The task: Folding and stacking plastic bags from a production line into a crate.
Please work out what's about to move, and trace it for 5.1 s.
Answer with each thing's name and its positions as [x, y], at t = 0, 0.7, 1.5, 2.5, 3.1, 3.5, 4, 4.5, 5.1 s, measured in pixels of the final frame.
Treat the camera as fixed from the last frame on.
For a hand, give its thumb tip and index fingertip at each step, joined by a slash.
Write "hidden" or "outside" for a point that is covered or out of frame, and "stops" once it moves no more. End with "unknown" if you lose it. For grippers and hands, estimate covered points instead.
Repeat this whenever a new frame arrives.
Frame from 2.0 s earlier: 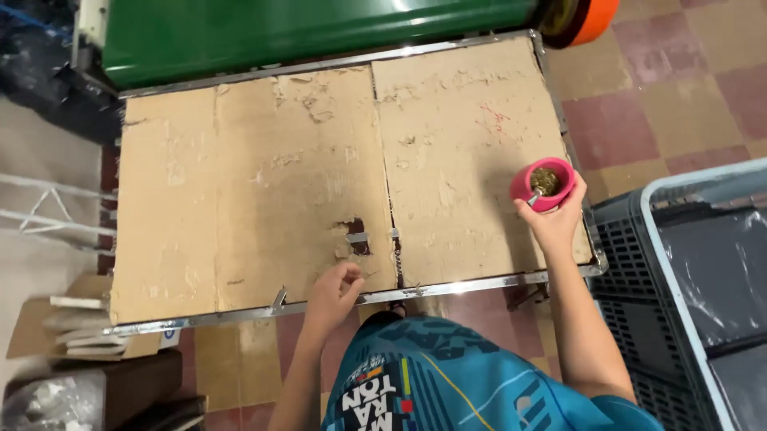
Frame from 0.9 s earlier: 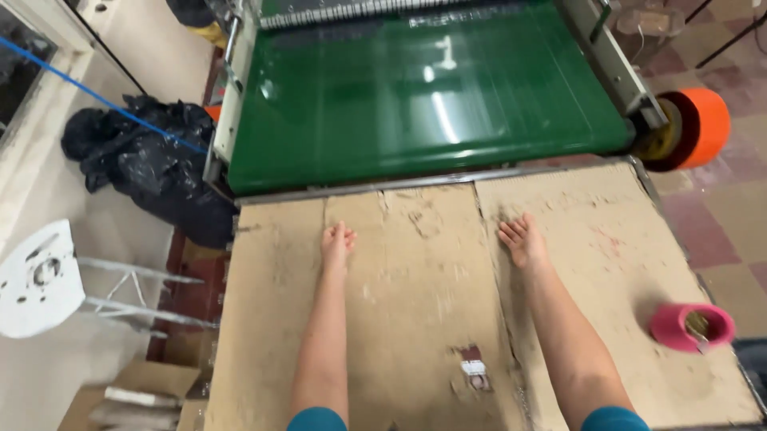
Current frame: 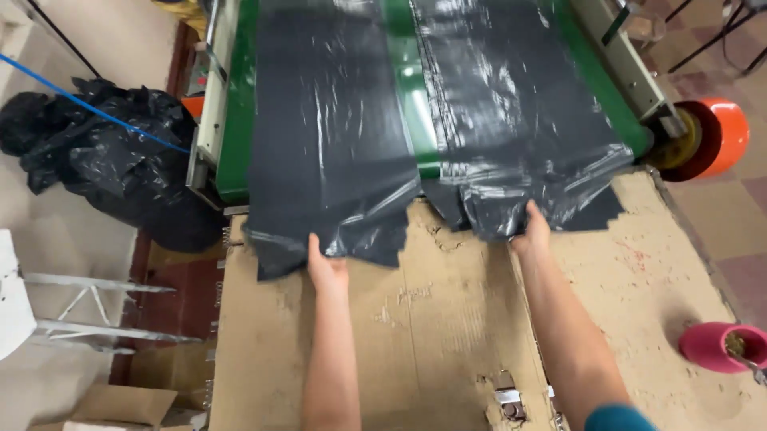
bunch of black plastic bags: [330, 138] [339, 428] [329, 323] [347, 315] [348, 368] [332, 385] [343, 374] [363, 394] [296, 397]
bunch of black plastic bags: [515, 114] [534, 288] [534, 288] [534, 288] [534, 288] [534, 288] [534, 288] [534, 288] [529, 302]
left hand: [315, 226]/[322, 226] outside outside [336, 300]/[336, 291] [243, 315]/[259, 321] [342, 343]/[325, 312] outside [287, 361]/[314, 379] [394, 385]/[383, 389]
right hand: [529, 194]/[522, 199] outside [430, 355]/[450, 343] [394, 233]/[394, 199] [431, 383]/[421, 382] [333, 361]/[337, 327] outside/[334, 395] outside/[396, 425] [634, 359]/[647, 353]

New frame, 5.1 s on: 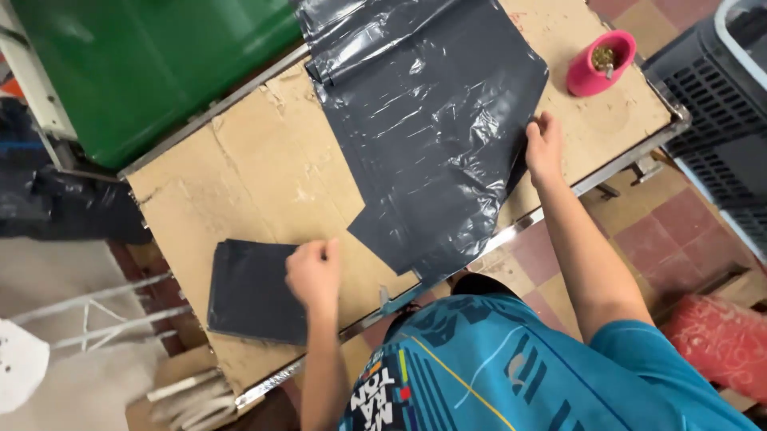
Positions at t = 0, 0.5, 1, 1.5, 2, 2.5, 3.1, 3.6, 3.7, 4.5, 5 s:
bunch of black plastic bags: [431, 120] [425, 121] [433, 134] [449, 153] [531, 252] [443, 131] [429, 115] [422, 114] [418, 112] [445, 157] [443, 139]
left hand: [334, 244]/[328, 251] [404, 226]/[386, 240] [412, 249]/[406, 272] [387, 272]/[386, 279] [462, 418]/[459, 405] [332, 158]/[341, 136] [338, 91]/[316, 91] [445, 99]/[439, 86] [450, 101]/[445, 92] [362, 193]/[345, 185] [420, 229]/[415, 215]
right hand: [531, 122]/[544, 111] [502, 68]/[485, 49] [507, 116]/[485, 103] [547, 166]/[539, 173] [728, 236]/[736, 178] [539, 60]/[544, 45] [478, 16]/outside [455, 27]/[470, 9] [458, 12]/[458, 0] [555, 159]/[539, 143] [496, 180]/[478, 159]

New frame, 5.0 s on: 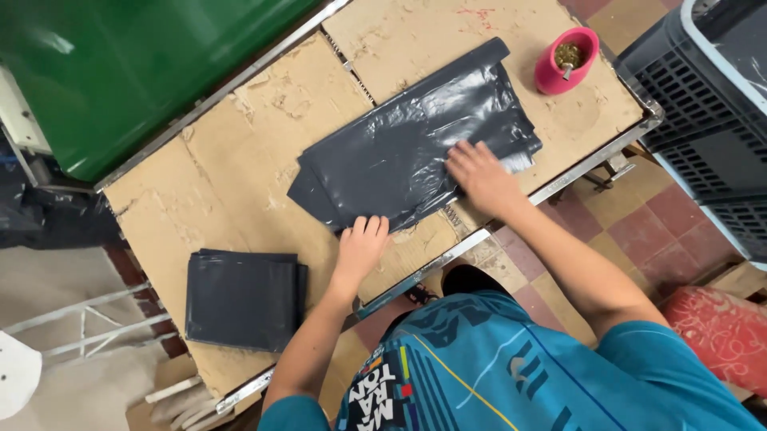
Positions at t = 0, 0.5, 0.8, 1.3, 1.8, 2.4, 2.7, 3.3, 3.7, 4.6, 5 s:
bunch of black plastic bags: [244, 300] [244, 300] [244, 300] [244, 300] [244, 300] [244, 300] [244, 300] [244, 300] [279, 294] [401, 273] outside
bunch of black plastic bags: [413, 144] [432, 179] [429, 182] [436, 199] [458, 158] [454, 155] [445, 150] [382, 194] [223, 296] [413, 248] outside
left hand: [390, 236]/[384, 222] [450, 278]/[432, 287] [441, 277]/[426, 291] [448, 252]/[440, 258] [400, 166]/[385, 169] [424, 125]/[425, 122] [431, 124]/[422, 123] [342, 190]/[326, 175] [180, 310]/[175, 315] [352, 295]/[319, 267] [562, 232]/[559, 222]
right hand: [465, 185]/[447, 164] [485, 210]/[473, 201] [492, 167]/[501, 165] [464, 262]/[447, 248] [500, 195]/[495, 198] [507, 158]/[491, 144] [478, 142]/[481, 100] [404, 160]/[414, 156] [236, 270]/[237, 268] [456, 246]/[451, 229] outside

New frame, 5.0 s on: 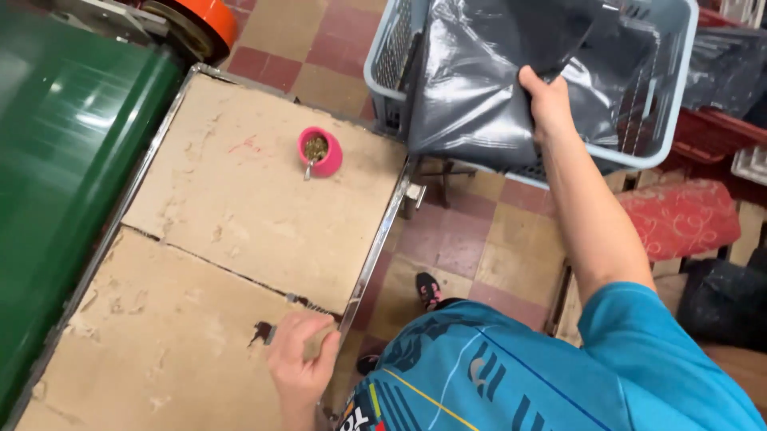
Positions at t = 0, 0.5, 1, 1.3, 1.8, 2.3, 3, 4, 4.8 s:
bunch of black plastic bags: [485, 102] [474, 59] hidden hidden hidden hidden hidden hidden hidden
bunch of black plastic bags: [494, 78] [480, 38] [407, 89] [407, 89] hidden hidden hidden hidden hidden
bunch of black plastic bags: hidden hidden hidden hidden outside outside outside outside [121, 249]
left hand: [333, 329]/[328, 323] [344, 314]/[344, 316] [284, 384]/[282, 391] outside outside outside [109, 429]/[119, 422] outside/[29, 390] outside
right hand: [521, 69]/[522, 59] [504, 33]/[518, 26] [406, 189]/[405, 182] [284, 305]/[272, 278] [254, 333]/[254, 288] [254, 333]/[257, 284] [196, 275]/[210, 258] [124, 195]/[139, 199] [230, 282]/[249, 270]

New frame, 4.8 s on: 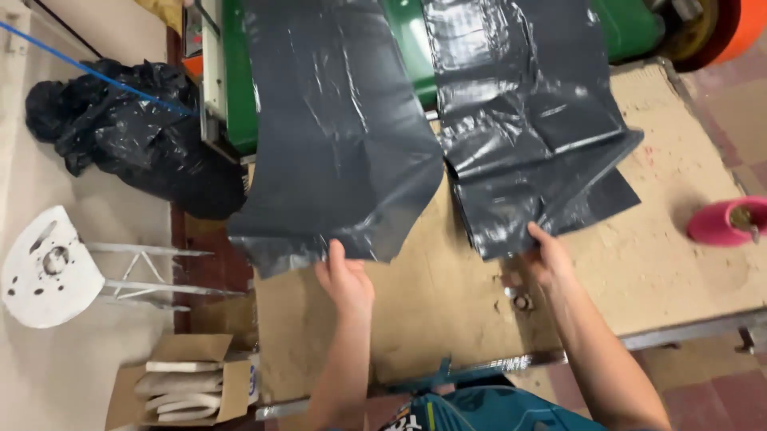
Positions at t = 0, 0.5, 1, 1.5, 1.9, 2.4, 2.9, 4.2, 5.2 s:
bunch of black plastic bags: [336, 138] [324, 408] [352, 232] [348, 219] [344, 223] [344, 236] [352, 284] [338, 299] [330, 301]
bunch of black plastic bags: [533, 126] [548, 166] [548, 166] [548, 166] [548, 166] [548, 166] [548, 166] [548, 166] [506, 211]
left hand: [336, 244]/[333, 257] [358, 353]/[352, 372] [294, 255]/[273, 251] [305, 326]/[297, 334] [386, 260]/[372, 238] [269, 223]/[316, 212] [280, 276]/[262, 268] [293, 294]/[275, 289] [434, 251]/[424, 252]
right hand: [527, 218]/[530, 223] [491, 364]/[483, 328] [436, 219]/[445, 212] [449, 266]/[458, 255] [394, 164]/[387, 126] [382, 183]/[385, 178] [436, 292]/[429, 288] [496, 295]/[488, 292] [646, 224]/[638, 203]

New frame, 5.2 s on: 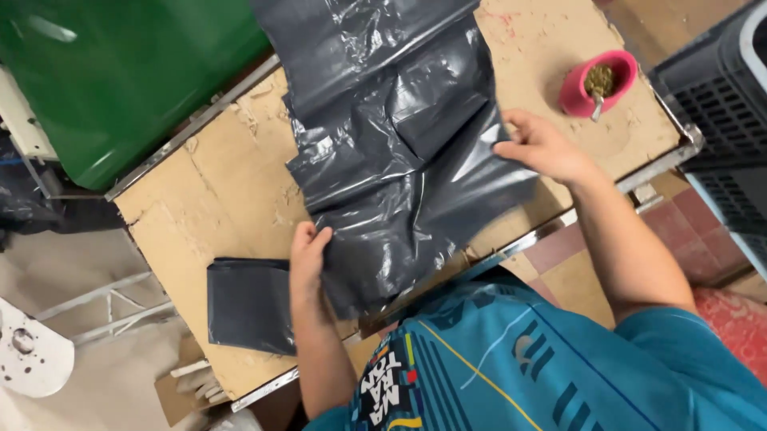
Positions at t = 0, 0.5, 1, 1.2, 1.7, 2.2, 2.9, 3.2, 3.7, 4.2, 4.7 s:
bunch of black plastic bags: [395, 150] [415, 159] [413, 174] [406, 188] [412, 203] [445, 374] [406, 145] [409, 134] [403, 141] [423, 195] [426, 189]
left hand: [325, 229]/[315, 234] [375, 148]/[356, 126] [433, 282]/[436, 277] [450, 287]/[457, 280] [448, 318]/[425, 290] outside [319, 143]/[320, 147] [311, 136]/[304, 142] [331, 121]/[372, 126] [300, 181]/[318, 177] [405, 272]/[397, 274]
right hand: [497, 144]/[486, 121] [520, 218]/[534, 185] [538, 208]/[506, 223] [508, 212]/[507, 220] [504, 230]/[517, 195] [661, 402]/[621, 352] [452, 58]/[458, 47] [450, 37]/[467, 17] [420, 40]/[424, 22] [505, 201]/[498, 199] [424, 274]/[405, 241]

